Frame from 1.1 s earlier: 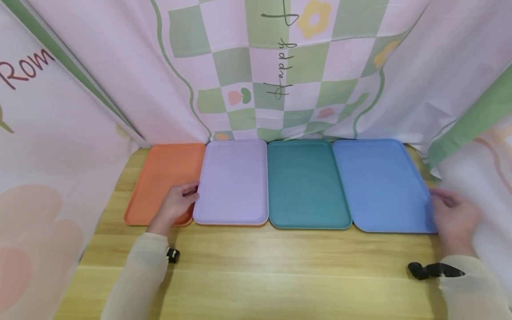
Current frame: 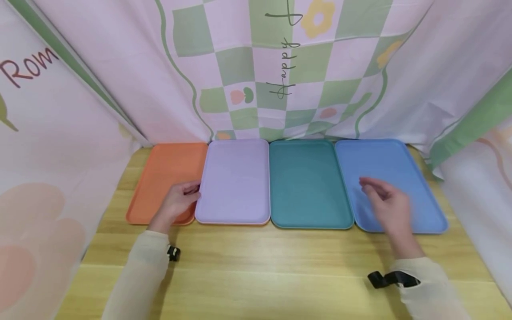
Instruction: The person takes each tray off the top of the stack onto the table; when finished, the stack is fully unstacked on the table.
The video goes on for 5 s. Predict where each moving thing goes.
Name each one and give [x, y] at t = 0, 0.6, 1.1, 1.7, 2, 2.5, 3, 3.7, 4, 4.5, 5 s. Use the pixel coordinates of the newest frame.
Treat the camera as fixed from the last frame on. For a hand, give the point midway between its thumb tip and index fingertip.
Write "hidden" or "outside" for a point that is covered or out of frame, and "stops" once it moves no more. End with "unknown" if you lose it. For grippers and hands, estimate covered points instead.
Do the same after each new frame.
lavender tray: [234, 181] [234, 181] [234, 181] [234, 181] [234, 181] [234, 182] [235, 181] [237, 179] [239, 179] [248, 181] [259, 182]
right hand: [374, 181] [333, 179] [309, 181] [287, 183] [283, 184] [279, 186] [280, 186] [282, 182] [284, 183] [296, 178] [307, 172]

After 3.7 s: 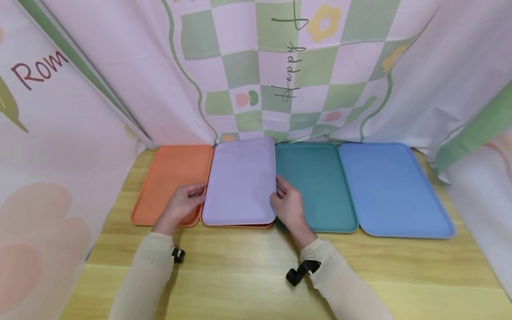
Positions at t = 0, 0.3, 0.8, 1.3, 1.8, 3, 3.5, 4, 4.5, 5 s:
lavender tray: [241, 181] [243, 181] [252, 183] [263, 184] [275, 193] [286, 250] [283, 266] [279, 269] [277, 271] [276, 273]
right hand: [286, 185] [288, 185] [300, 181] [311, 175] [323, 174] [321, 206] [311, 219] [305, 223] [302, 225] [302, 228]

